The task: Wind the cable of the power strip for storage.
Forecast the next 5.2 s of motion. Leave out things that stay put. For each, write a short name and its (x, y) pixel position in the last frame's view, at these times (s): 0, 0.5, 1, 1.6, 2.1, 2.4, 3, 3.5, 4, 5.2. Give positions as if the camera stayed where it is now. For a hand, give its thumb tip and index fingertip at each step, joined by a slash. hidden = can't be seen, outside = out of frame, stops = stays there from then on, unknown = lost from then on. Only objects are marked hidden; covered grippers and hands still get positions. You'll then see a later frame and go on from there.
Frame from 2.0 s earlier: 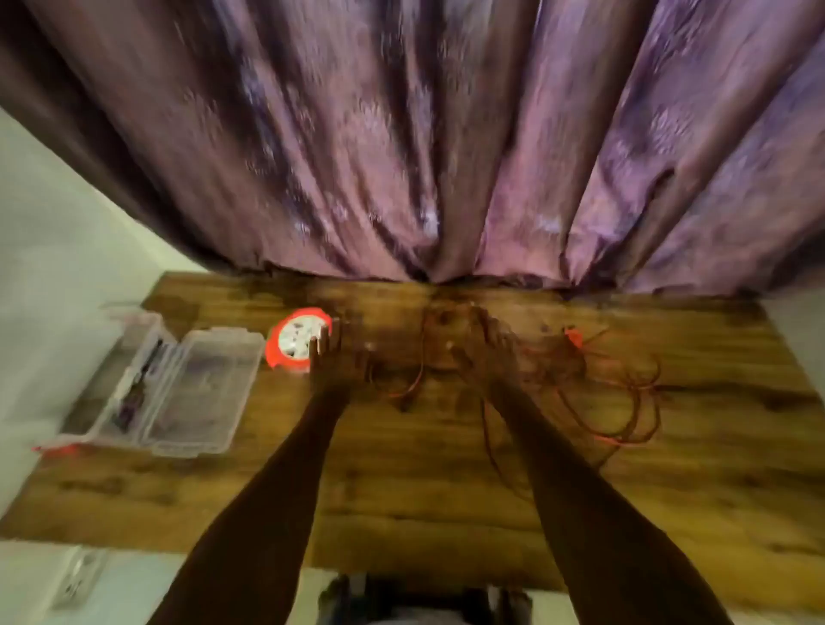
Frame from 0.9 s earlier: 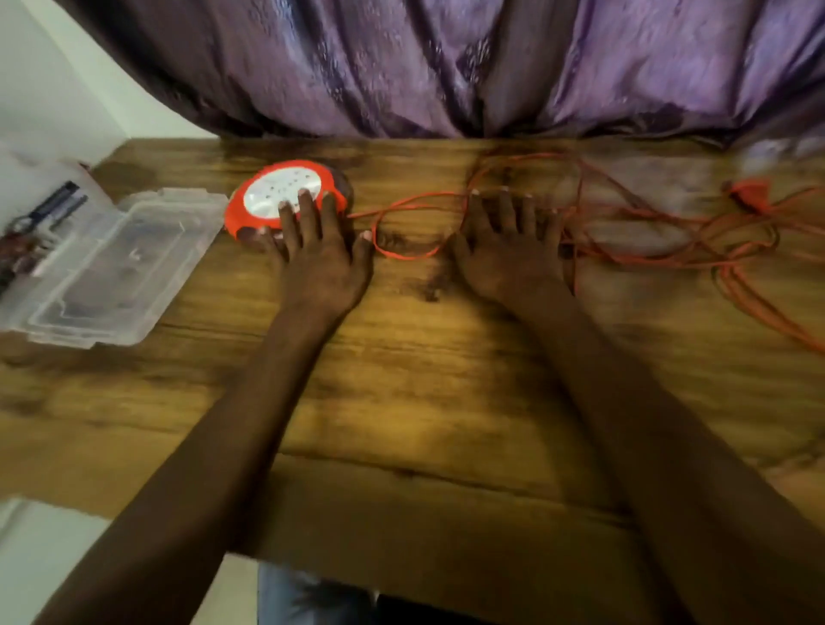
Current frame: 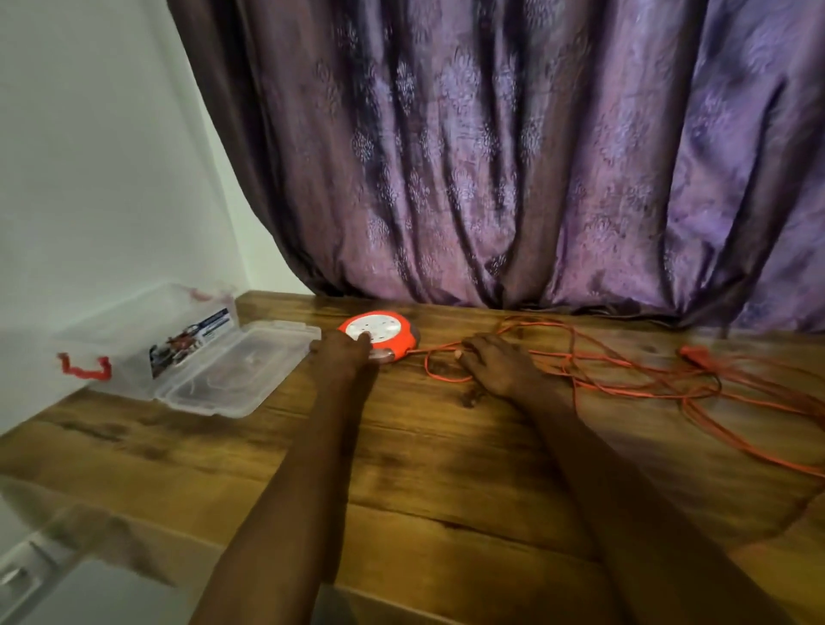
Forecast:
round orange and white power strip reel: (378, 334) (407, 329) (459, 328) (499, 249) (480, 272) (474, 281) (496, 296) (506, 305) (475, 277) (520, 262)
left hand: (365, 334)/(334, 341) (389, 329)/(388, 321) (427, 310)/(428, 292) (457, 277)/(467, 271) (461, 295)/(454, 286) (459, 303)/(448, 295) (476, 319)/(460, 306) (482, 322)/(466, 306) (459, 306)/(453, 298) (440, 282)/(442, 288)
right hand: (459, 356)/(465, 345) (472, 339)/(471, 342) (469, 298)/(466, 291) (531, 255)/(532, 249) (504, 278)/(511, 274) (498, 299)/(477, 275) (482, 303)/(510, 280) (497, 285)/(505, 309) (516, 264)/(538, 249) (546, 250)/(549, 253)

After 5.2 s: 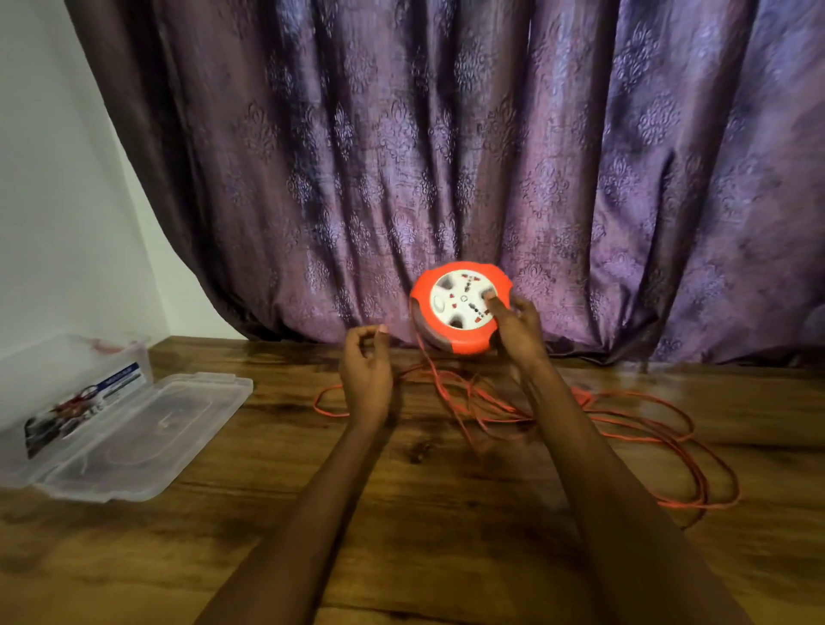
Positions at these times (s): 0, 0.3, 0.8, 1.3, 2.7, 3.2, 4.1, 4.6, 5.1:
round orange and white power strip reel: (462, 304) (456, 291) (416, 284) (416, 306) (407, 321) (420, 340) (426, 324) (413, 351) (435, 327)
left hand: (382, 330)/(384, 336) (439, 339)/(446, 340) (426, 331)/(415, 311) (410, 339)/(401, 321) (394, 338)/(387, 333) (403, 351)/(405, 332) (411, 345)/(404, 324) (392, 353)/(397, 345) (414, 347)/(409, 325)
right hand: (485, 295)/(488, 297) (478, 292)/(488, 288) (451, 274)/(459, 243) (443, 319)/(435, 293) (440, 320)/(442, 317) (439, 365)/(415, 348) (439, 315)/(440, 335) (437, 374)/(410, 346) (422, 345)/(437, 305)

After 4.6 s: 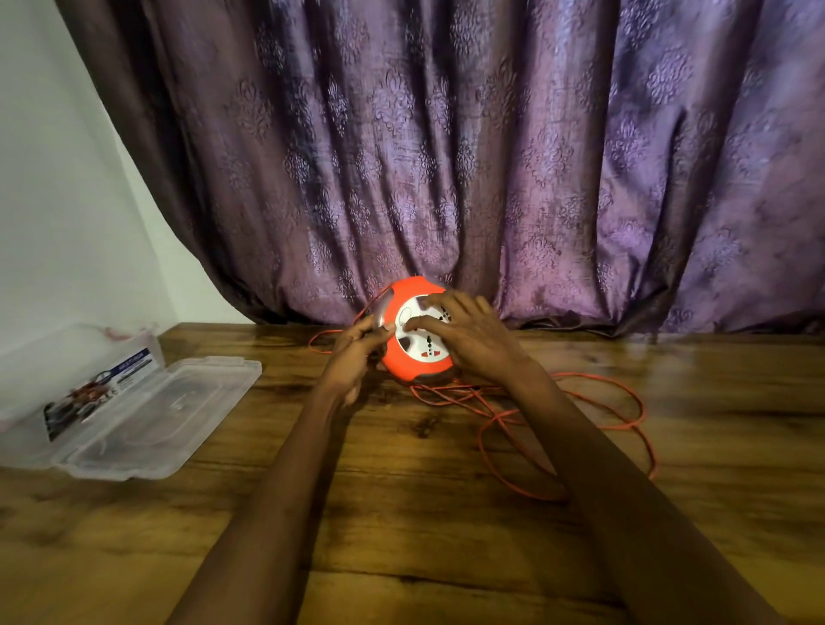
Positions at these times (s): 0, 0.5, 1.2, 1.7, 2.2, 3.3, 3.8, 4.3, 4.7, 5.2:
round orange and white power strip reel: (418, 329) (438, 304) (439, 297) (416, 331) (431, 321) (470, 296) (491, 290) (479, 279) (491, 302) (483, 313)
orange power cable with plug: (516, 419) (516, 419) (516, 419) (516, 419) (516, 419) (516, 419) (458, 390) (398, 344) (427, 391) (401, 389)
left hand: (396, 331)/(401, 323) (418, 325)/(412, 303) (424, 321)/(420, 309) (386, 330)/(394, 323) (409, 331)/(412, 317) (415, 328)/(403, 286) (438, 339)/(455, 340) (387, 291)/(383, 301) (422, 349)/(421, 347) (365, 345)/(359, 342)
right hand: (442, 351)/(414, 324) (426, 323)/(440, 281) (452, 286)/(461, 296) (433, 353)/(411, 335) (448, 353)/(425, 319) (499, 323)/(469, 296) (512, 319)/(486, 287) (486, 307)/(474, 265) (504, 320)/(483, 298) (497, 333)/(474, 301)

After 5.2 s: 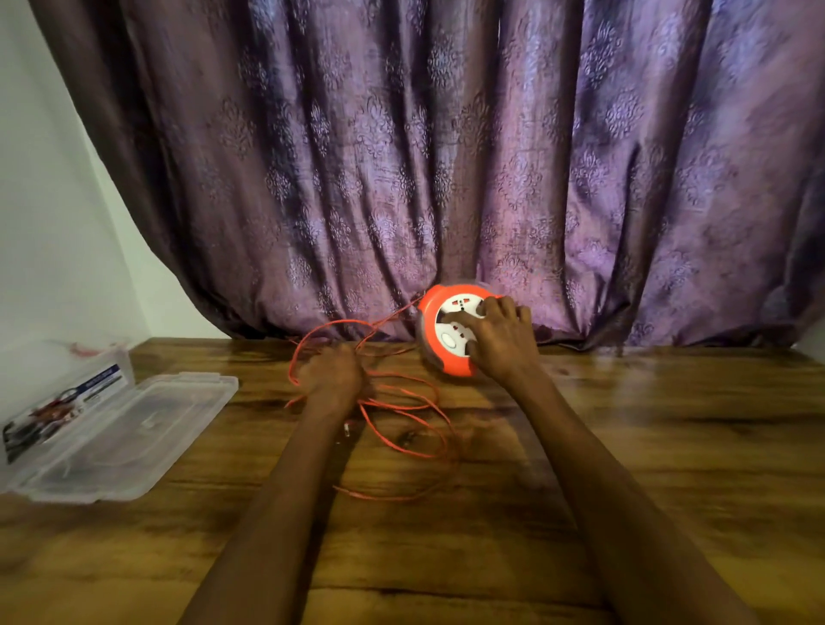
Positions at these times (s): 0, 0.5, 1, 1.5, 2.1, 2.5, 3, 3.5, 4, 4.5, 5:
round orange and white power strip reel: (459, 327) (456, 329) (462, 328) (459, 337) (479, 327) (473, 316) (483, 314) (495, 329) (465, 355) (460, 383) (458, 377)
orange power cable with plug: (380, 402) (365, 418) (382, 411) (382, 411) (421, 414) (418, 421) (415, 414) (390, 395) (379, 398) (374, 410) (374, 397)
left hand: (343, 359)/(338, 356) (374, 319)/(387, 344) (434, 351)/(431, 345) (441, 364)/(433, 353) (430, 337)/(437, 358) (418, 351)/(431, 336) (406, 364)/(405, 357) (335, 370)/(330, 370) (358, 371)/(349, 387) (365, 400)/(364, 401) (371, 370)/(374, 374)
right hand: (473, 347)/(450, 316) (474, 351)/(450, 318) (464, 349)/(462, 309) (448, 323)/(465, 335) (468, 331)/(493, 314) (463, 329)/(485, 306) (472, 321)/(497, 300) (481, 331)/(513, 312) (450, 350)/(478, 333) (441, 371)/(468, 364) (367, 404)/(397, 400)

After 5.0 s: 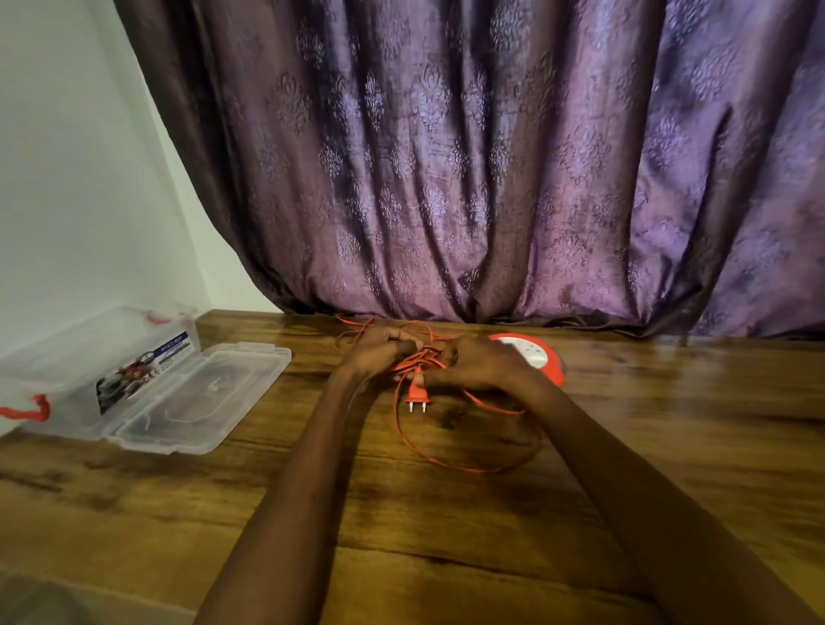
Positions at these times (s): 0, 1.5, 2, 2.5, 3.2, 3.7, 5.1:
orange power cable with plug: (425, 374) (423, 377) (424, 370) (428, 363) (438, 363) (434, 375) (459, 375)
left hand: (420, 348)/(423, 352) (410, 379)/(409, 379) (412, 362)/(417, 367) (416, 355)/(410, 363) (430, 352)/(419, 370) (420, 333)/(425, 341) (468, 371)/(481, 373)
right hand: (417, 380)/(446, 378) (433, 353)/(433, 361) (431, 338)/(431, 336) (444, 318)/(444, 318) (449, 310)/(444, 311) (447, 336)/(439, 312) (485, 350)/(490, 302)

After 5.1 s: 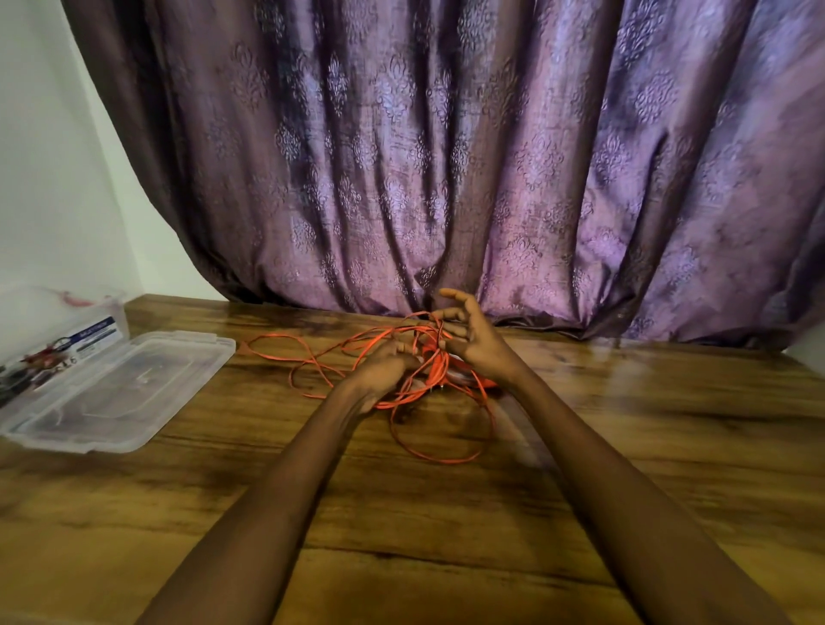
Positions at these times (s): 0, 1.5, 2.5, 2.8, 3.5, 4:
orange power cable with plug: (412, 370) (396, 378) (384, 383) (384, 385) (381, 383) (366, 381)
left hand: (421, 367)/(434, 369) (384, 304)/(381, 326) (346, 384)/(357, 387) (338, 357)/(357, 368) (345, 323)/(347, 336) (317, 319)/(318, 335)
right hand: (438, 346)/(445, 299) (437, 306)/(428, 303) (423, 320)/(404, 314) (445, 331)/(424, 329) (429, 338)/(411, 332) (416, 334)/(403, 333)

